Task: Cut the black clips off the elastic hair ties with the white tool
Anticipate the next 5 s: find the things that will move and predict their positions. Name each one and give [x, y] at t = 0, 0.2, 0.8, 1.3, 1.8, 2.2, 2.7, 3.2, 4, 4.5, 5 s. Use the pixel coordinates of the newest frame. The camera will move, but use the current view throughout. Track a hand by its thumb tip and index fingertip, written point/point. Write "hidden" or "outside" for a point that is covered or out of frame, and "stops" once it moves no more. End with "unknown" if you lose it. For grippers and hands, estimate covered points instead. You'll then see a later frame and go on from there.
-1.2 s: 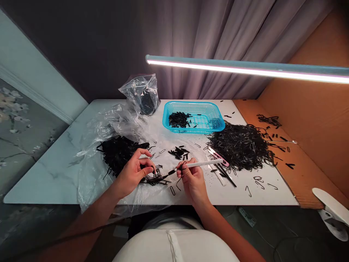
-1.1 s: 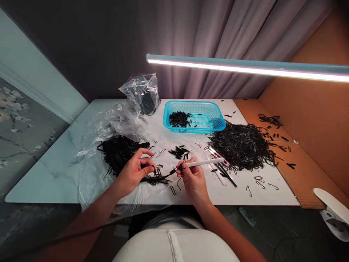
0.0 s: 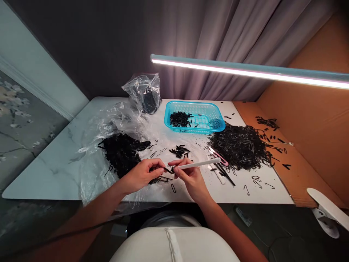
long white cutting tool: [197, 164] [200, 169] [196, 165] [196, 166] [194, 167] [198, 174] [196, 171] [197, 170] [189, 169] [194, 167] [193, 169]
left hand: [165, 168]/[166, 173] [163, 163]/[159, 170] [167, 166]/[164, 166] [166, 166]/[164, 167] [165, 168]/[161, 168] [167, 173]/[165, 172] [165, 172]/[163, 170] [165, 170]/[164, 169] [165, 169]/[166, 167] [165, 168]/[165, 175] [161, 166]/[160, 169]

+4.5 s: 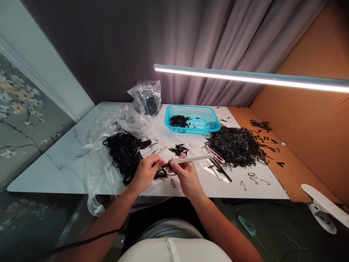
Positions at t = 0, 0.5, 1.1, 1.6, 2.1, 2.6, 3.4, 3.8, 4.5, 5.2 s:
long white cutting tool: [192, 159] [191, 160] [197, 160] [208, 160] [201, 160] [202, 161] [197, 155] [194, 155] [206, 154] [203, 158]
bunch of black elastic ties with clips: [168, 165] [169, 163] [174, 165] [185, 161] [177, 162] [176, 162] [176, 158] [174, 160] [185, 155] [179, 158]
left hand: [166, 161]/[165, 168] [161, 158]/[161, 162] [155, 159]/[156, 166] [179, 151]/[183, 154] [176, 163]/[172, 164] [176, 163]/[172, 164] [172, 157]/[173, 149] [169, 155]/[170, 156] unknown
right hand: [172, 162]/[176, 165] [171, 161]/[176, 164] [178, 162]/[179, 164] [189, 156]/[190, 160] [181, 161]/[183, 163] [181, 160]/[184, 163] [179, 155]/[182, 159] [176, 155]/[179, 158] [188, 152]/[189, 155] [183, 156]/[186, 160]

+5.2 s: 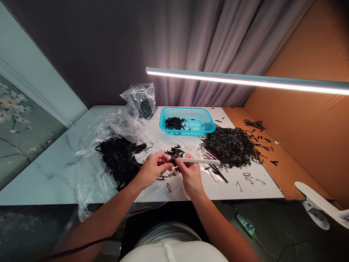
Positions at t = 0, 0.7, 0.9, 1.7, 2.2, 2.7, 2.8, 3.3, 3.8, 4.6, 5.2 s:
long white cutting tool: [198, 161] [194, 159] [198, 159] [194, 158] [201, 157] [202, 154] [205, 153] [200, 156] [197, 162] [231, 149] [198, 145]
bunch of black elastic ties with clips: [174, 162] [173, 164] [172, 160] [171, 160] [180, 159] [181, 160] [183, 159] [177, 167] [179, 178] [208, 158] [179, 153]
left hand: [174, 165]/[170, 164] [170, 161]/[166, 163] [170, 162]/[168, 162] [169, 159]/[169, 158] [161, 153]/[165, 156] [167, 156]/[166, 159] [171, 163]/[169, 163] [164, 156]/[164, 158] [148, 148]/[149, 147] [193, 156]/[198, 157] [173, 161]/[172, 159]
right hand: [177, 160]/[180, 164] [175, 160]/[180, 163] [175, 159]/[180, 163] [174, 157]/[178, 161] [184, 154]/[188, 158] [184, 155]/[187, 159] [186, 153]/[189, 157] [181, 161]/[184, 164] [181, 173]/[183, 175] [214, 149]/[215, 152] [182, 148]/[183, 148]

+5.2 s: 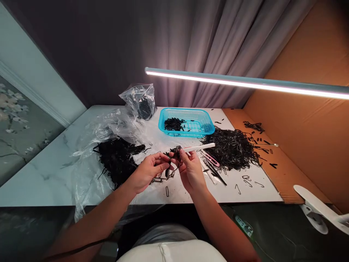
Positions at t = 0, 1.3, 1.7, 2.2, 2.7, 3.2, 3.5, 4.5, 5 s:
long white cutting tool: [197, 148] [258, 146] [230, 158] [225, 165] [211, 162] [210, 162] [209, 169] [211, 157] [211, 151]
short strip of black ties with clips: [167, 166] [197, 146] [190, 150] [181, 154] [180, 156] [181, 156] [182, 155] [182, 154] [186, 161]
left hand: [172, 164]/[170, 162] [202, 143]/[197, 143] [195, 145]/[190, 147] [184, 151]/[181, 151] [183, 151]/[180, 153] [183, 151]/[180, 154] [184, 152]/[181, 154] [178, 149]/[177, 155] [165, 156]/[171, 162]
right hand: [180, 150]/[182, 151] [241, 141]/[239, 142] [206, 146]/[205, 149] [204, 146]/[204, 148] [190, 150]/[191, 156] [189, 151]/[190, 157] [188, 151]/[187, 154] [193, 150]/[196, 156] [192, 150]/[197, 156]

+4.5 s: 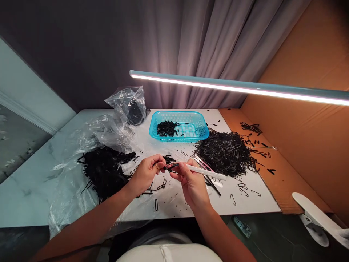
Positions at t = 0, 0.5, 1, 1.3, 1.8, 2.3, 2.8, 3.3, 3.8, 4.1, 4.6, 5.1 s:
long white cutting tool: [202, 171] [201, 166] [223, 166] [214, 168] [213, 169] [208, 171] [203, 172] [205, 187] [204, 173] [203, 175] [202, 178] [200, 175]
short strip of black ties with clips: [171, 167] [174, 176] [198, 177] [184, 167] [184, 162] [175, 165] [174, 165] [175, 169] [174, 166] [173, 166] [171, 168] [169, 169]
left hand: [166, 162]/[165, 168] [152, 170]/[158, 177] [145, 154]/[142, 161] [147, 155]/[147, 161] [162, 157]/[162, 157] [173, 169]/[172, 166] [173, 168]/[170, 166] [175, 169]/[173, 169] [167, 162]/[168, 165] [169, 167]/[166, 168] [170, 168]/[166, 169] [166, 164]/[166, 168]
right hand: [181, 163]/[186, 169] [180, 164]/[187, 170] [199, 162]/[205, 169] [191, 162]/[196, 168] [190, 159]/[194, 166] [186, 161]/[187, 165] [181, 165]/[183, 169] [180, 168]/[179, 171] [182, 164]/[184, 169] [181, 165]/[181, 169] [178, 167]/[180, 171] [177, 168]/[181, 173]

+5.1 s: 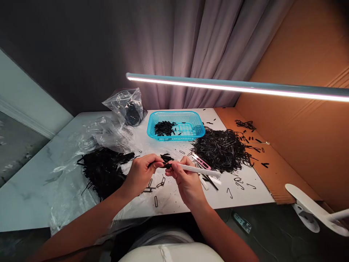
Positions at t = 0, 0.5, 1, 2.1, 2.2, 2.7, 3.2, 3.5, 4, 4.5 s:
long white cutting tool: [196, 170] [189, 169] [198, 168] [252, 140] [255, 143] [251, 154] [212, 183] [193, 186] [178, 198] [165, 192]
short strip of black ties with clips: [167, 166] [165, 174] [171, 165] hidden hidden hidden hidden hidden hidden hidden
few small black clips: hidden hidden hidden [156, 178] [156, 176] [167, 153] [148, 170] [143, 173] [160, 162] hidden
left hand: [164, 161]/[164, 166] [160, 161]/[160, 164] [165, 163]/[164, 166] [155, 175]/[154, 176] [156, 171]/[155, 173] [170, 156]/[170, 154] [148, 167]/[151, 159] [141, 161]/[151, 160] [160, 150]/[166, 153] [141, 192]/[151, 179]
right hand: [175, 164]/[178, 169] [172, 171]/[178, 174] [179, 160]/[183, 166] [230, 139]/[232, 141] [231, 139]/[233, 141] [230, 143]/[223, 142] [187, 173]/[184, 172] [175, 177]/[170, 174] [169, 180]/[167, 180] [163, 186]/[161, 187]

